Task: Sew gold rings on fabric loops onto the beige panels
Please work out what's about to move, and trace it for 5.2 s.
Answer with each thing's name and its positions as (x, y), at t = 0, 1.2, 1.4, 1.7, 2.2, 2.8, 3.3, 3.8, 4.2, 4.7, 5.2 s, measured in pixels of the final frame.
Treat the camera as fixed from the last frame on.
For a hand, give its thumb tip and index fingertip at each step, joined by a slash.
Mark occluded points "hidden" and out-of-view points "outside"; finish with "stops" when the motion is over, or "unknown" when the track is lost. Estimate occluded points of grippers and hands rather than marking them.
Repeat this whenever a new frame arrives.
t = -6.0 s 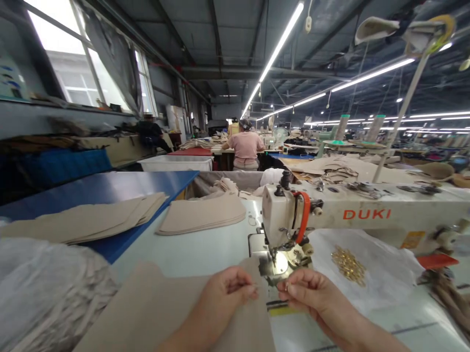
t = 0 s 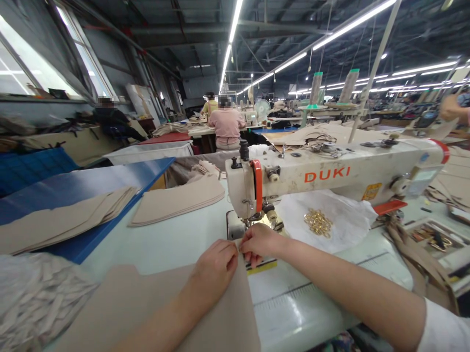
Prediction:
beige fabric panel: (162, 305) (162, 305) (162, 305) (162, 305) (162, 305) (159, 306) (179, 283) (184, 273) (183, 272) (180, 279) (182, 271)
left hand: (234, 253)/(238, 263) (236, 252)/(241, 260) (236, 252)/(241, 260) (239, 251)/(242, 259) (239, 251)/(243, 258) (237, 253)/(243, 258) (247, 237)/(251, 244) (246, 231)/(252, 235) (246, 230)/(252, 234) (244, 238)/(252, 234) (242, 242)/(252, 235)

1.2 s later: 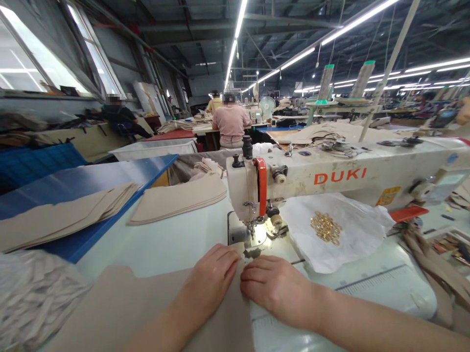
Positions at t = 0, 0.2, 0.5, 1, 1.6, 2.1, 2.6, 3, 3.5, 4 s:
beige fabric panel: (156, 307) (156, 307) (156, 307) (156, 307) (155, 310) (176, 285) (183, 274) (181, 273) (178, 281) (181, 273)
left hand: (237, 257)/(241, 266) (236, 257)/(241, 266) (239, 257)/(243, 265) (239, 257)/(243, 264) (237, 260)/(243, 264) (248, 242)/(253, 248) (248, 234)/(254, 239) (247, 233)/(254, 238) (246, 242)/(254, 237) (243, 246)/(254, 238)
right hand: (243, 295)/(245, 297) (243, 296)/(245, 298) (243, 296)/(247, 298) (243, 293)/(246, 295) (243, 282)/(241, 278) (254, 265)/(254, 262) (256, 255)/(254, 252) (256, 254)/(254, 251) (256, 264)/(253, 260) (253, 263)/(256, 261)

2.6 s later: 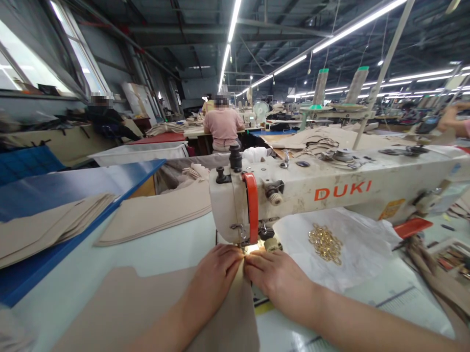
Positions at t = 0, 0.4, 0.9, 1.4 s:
beige fabric panel: (162, 305) (161, 303) (153, 319) (160, 305)
left hand: (239, 256)/(246, 261) (239, 254)/(246, 259) (236, 266)/(246, 259) (234, 271)/(246, 260)
right hand: (248, 281)/(246, 277) (248, 280)/(246, 276) (248, 294)/(245, 288) (245, 293)/(248, 290)

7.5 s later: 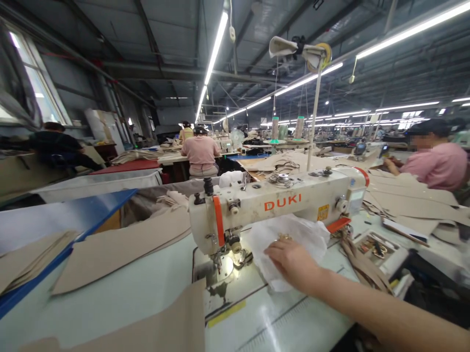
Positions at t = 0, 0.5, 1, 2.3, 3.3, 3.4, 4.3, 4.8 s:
gold ring: hidden hidden (273, 250) (197, 304) (194, 309) (194, 311) (193, 314) (197, 310)
beige fabric loop: hidden (181, 280) (185, 285) (194, 305) (187, 313) (187, 315) (193, 316) (197, 313)
right hand: (273, 260)/(266, 266) (278, 248)/(277, 257) (276, 251)/(275, 256) (196, 302)/(198, 308) (191, 310)/(198, 310) (188, 314)/(197, 313) (196, 320)/(199, 320) (204, 315)/(205, 318)

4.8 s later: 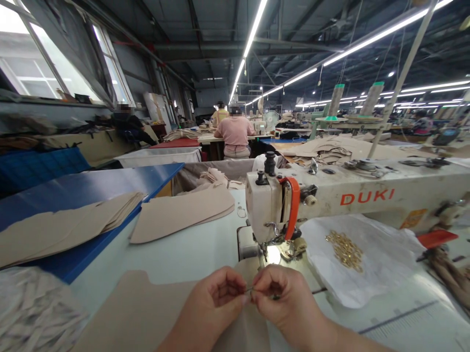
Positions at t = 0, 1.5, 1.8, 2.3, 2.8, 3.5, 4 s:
beige fabric loop: (250, 294) (257, 284) (253, 281) (256, 276) (258, 274) hidden hidden
left hand: (250, 298)/(244, 290) (238, 293)/(248, 275) (237, 301)/(245, 279) (252, 285)/(259, 296) (253, 283)/(259, 295) (255, 283)/(258, 295) (257, 283)/(262, 292)
right hand: (256, 298)/(258, 303) (260, 287)/(263, 288) (251, 284)/(258, 287) unknown

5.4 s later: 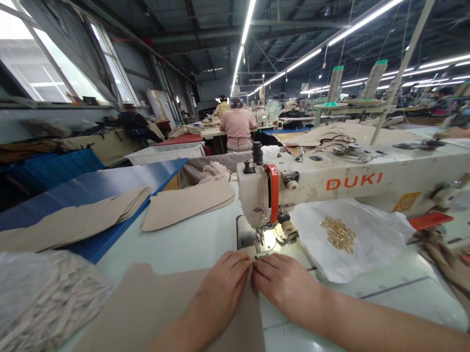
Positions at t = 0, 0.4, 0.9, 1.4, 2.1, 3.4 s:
beige fabric panel: (169, 305) (191, 280) (194, 274) (193, 273) (190, 272) (193, 260)
left hand: (247, 267)/(260, 267) (259, 248)/(268, 250) (259, 243)/(267, 243) (259, 240)/(266, 242) (253, 249)/(263, 242) (255, 246)/(262, 241)
right hand: (255, 285)/(255, 282) (266, 265)/(264, 260) (266, 260)/(264, 256) (265, 259)/(264, 256) (262, 271)/(262, 268) (262, 266)/(263, 264)

